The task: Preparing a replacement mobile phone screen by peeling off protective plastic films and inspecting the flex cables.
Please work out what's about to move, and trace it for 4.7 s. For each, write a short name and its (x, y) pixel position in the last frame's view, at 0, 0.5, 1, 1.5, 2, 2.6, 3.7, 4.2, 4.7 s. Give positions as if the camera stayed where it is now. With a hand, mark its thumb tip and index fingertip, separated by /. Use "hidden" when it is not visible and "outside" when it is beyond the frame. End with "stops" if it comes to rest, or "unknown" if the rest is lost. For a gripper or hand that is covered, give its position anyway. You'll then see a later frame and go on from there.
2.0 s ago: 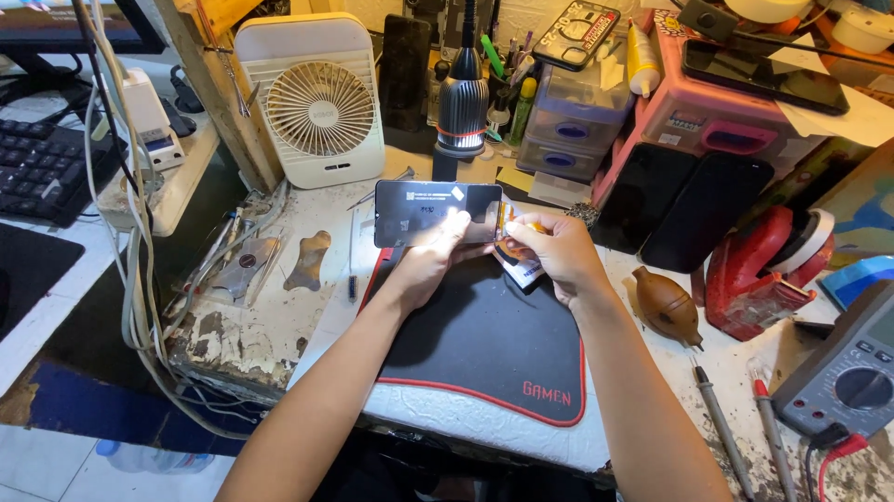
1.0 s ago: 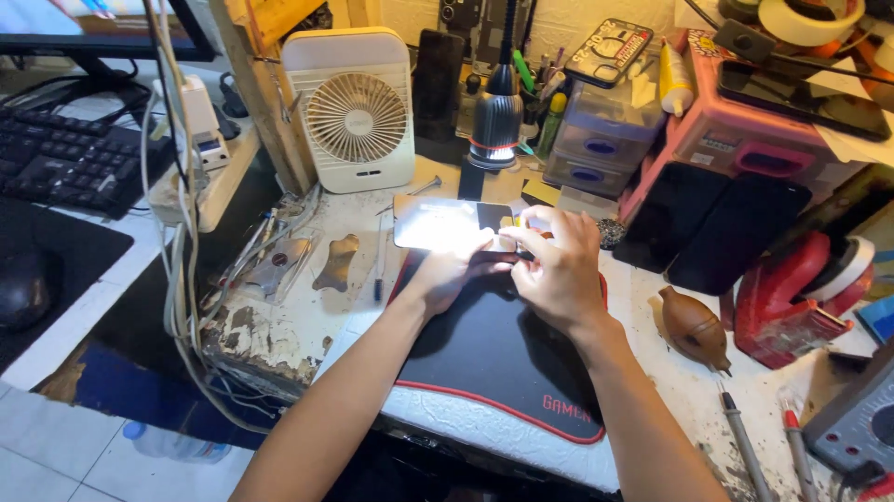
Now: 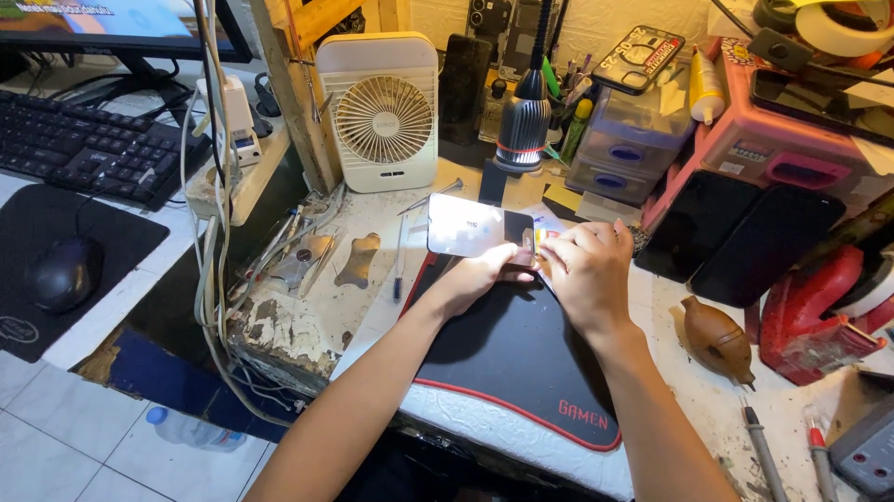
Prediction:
replacement phone screen with orange flex cable: (481, 229) (485, 232) (490, 235) (493, 241) (485, 237) (481, 233) (486, 233) (486, 231) (476, 225)
left hand: (524, 252)/(533, 257) (525, 257)/(527, 261) (536, 258)/(541, 261) (528, 260)/(534, 281) (526, 254)/(539, 271) (520, 258)/(523, 257) (522, 259)/(518, 257) (518, 256)/(518, 261) (519, 235)/(536, 241)
right hand: (544, 248)/(545, 244) (559, 237)/(560, 234) (577, 230)/(574, 228) (566, 232)/(565, 231) (567, 233)/(561, 234) (559, 230)/(553, 228) (577, 229)/(572, 227) stops

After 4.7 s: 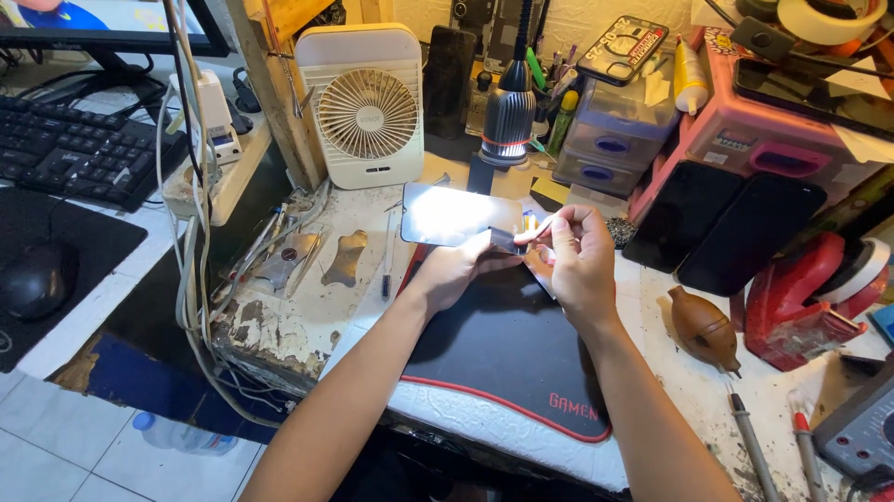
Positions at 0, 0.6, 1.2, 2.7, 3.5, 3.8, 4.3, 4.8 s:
replacement phone screen with orange flex cable: (462, 219) (476, 219) (476, 221) (470, 217) (464, 212) (464, 211) (463, 213) (445, 202)
black protective film strip: (503, 240) (508, 248) (515, 247) (610, 232) (561, 245) (571, 247) (609, 234) (652, 219)
left hand: (505, 228)/(522, 234) (493, 233)/(509, 234) (485, 212)/(510, 216) (485, 210)/(494, 212) (474, 201)/(484, 201) (478, 204)/(487, 204) (479, 208)/(481, 202) (454, 191)/(463, 194)
right hand: (561, 218)/(553, 220) (548, 226)/(537, 228) (522, 256)/(514, 212) (590, 211)/(593, 207) (534, 233)/(539, 239) (551, 229)/(549, 240) (612, 216)/(597, 202) (641, 198)/(630, 195)

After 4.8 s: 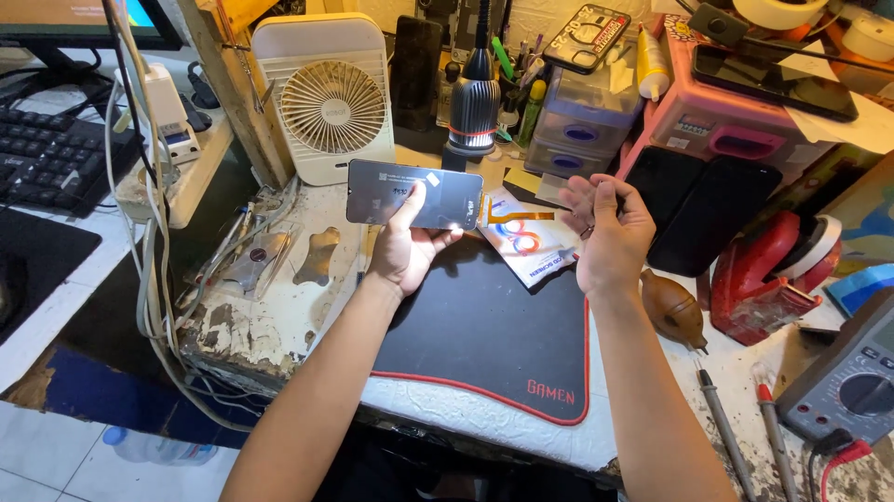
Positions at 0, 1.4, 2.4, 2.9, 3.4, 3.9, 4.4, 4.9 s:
black protective film strip: (619, 205) hidden (570, 395) (556, 396) (555, 365) (561, 387) (567, 413) (605, 357)
left hand: (424, 183)/(433, 186) (405, 182)/(432, 181) stops
right hand: (608, 184)/(597, 181) (558, 373)/(543, 378) (590, 369)/(568, 337) (593, 362)/(561, 385) (591, 356)/(559, 364) (603, 358)/(575, 357) (588, 379)/(597, 315) (593, 383)/(631, 321)

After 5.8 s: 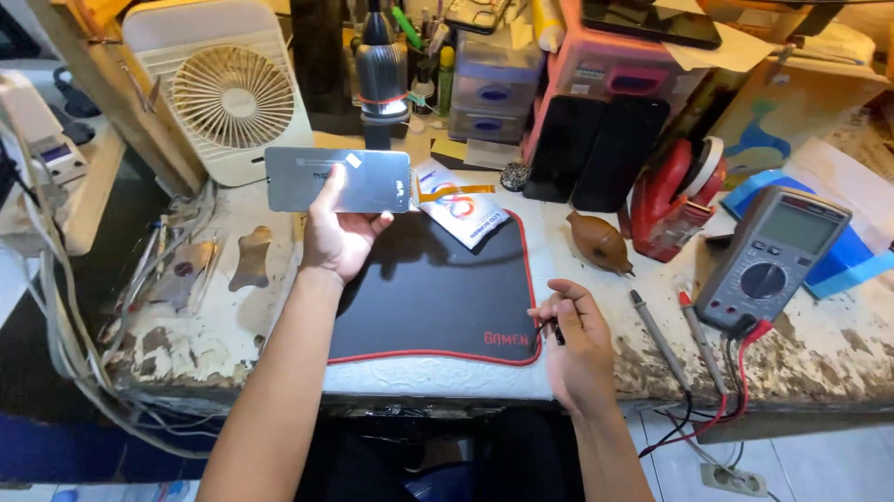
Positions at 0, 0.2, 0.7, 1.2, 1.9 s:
right hand: (564, 301)/(549, 286) (557, 308)/(526, 308) (560, 299)/(535, 302) (554, 314)/(542, 293) (614, 295)/(572, 354)

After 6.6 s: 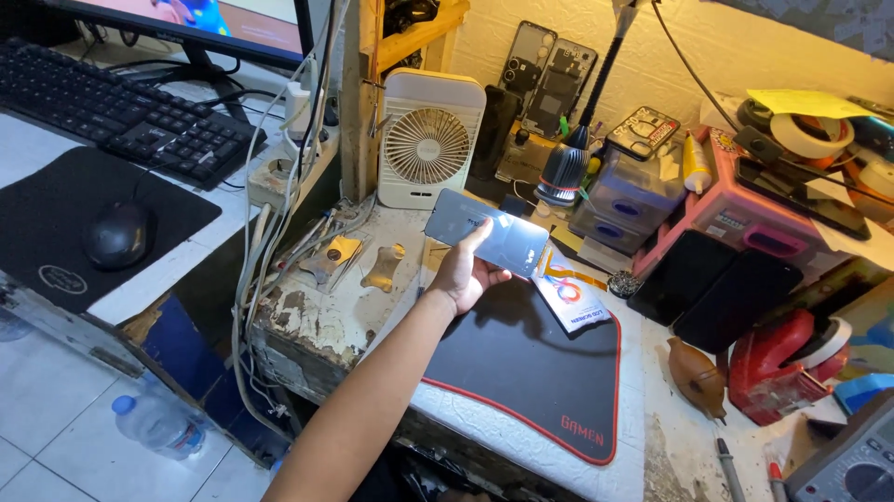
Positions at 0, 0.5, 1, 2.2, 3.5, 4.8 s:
replacement phone screen with orange flex cable: (487, 233) (490, 231) (482, 223) (505, 244) (586, 262) (564, 255)
left hand: (489, 214)/(500, 227) (505, 237)/(508, 230) (500, 224)/(505, 227) (512, 251)/(520, 244) (527, 269)/(521, 231) (556, 273)/(563, 289)

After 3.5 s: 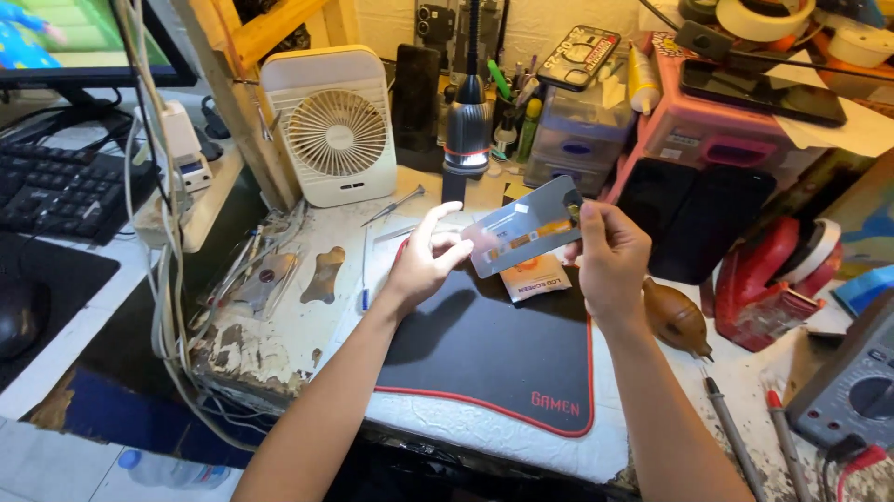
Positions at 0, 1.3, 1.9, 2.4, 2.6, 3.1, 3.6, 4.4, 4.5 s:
replacement phone screen with orange flex cable: (524, 226) (491, 228) (490, 226) (489, 227) (488, 226) (497, 230) (506, 249) (497, 254) (498, 254)
left hand: (467, 246)/(457, 205) (490, 248)/(502, 264) (497, 253)/(510, 263) (501, 253)/(514, 261) (497, 252)/(510, 260) (494, 249)/(507, 267) (484, 241)/(477, 239) (483, 251)/(486, 264) (485, 251)/(487, 263)
right hand: (590, 204)/(572, 210) (492, 235)/(497, 212) (497, 215)/(493, 211) (498, 217)/(496, 210) (498, 219)/(494, 211) (508, 217)/(503, 209) (536, 215)/(534, 210) (527, 216)/(516, 216) (527, 215)/(512, 222)

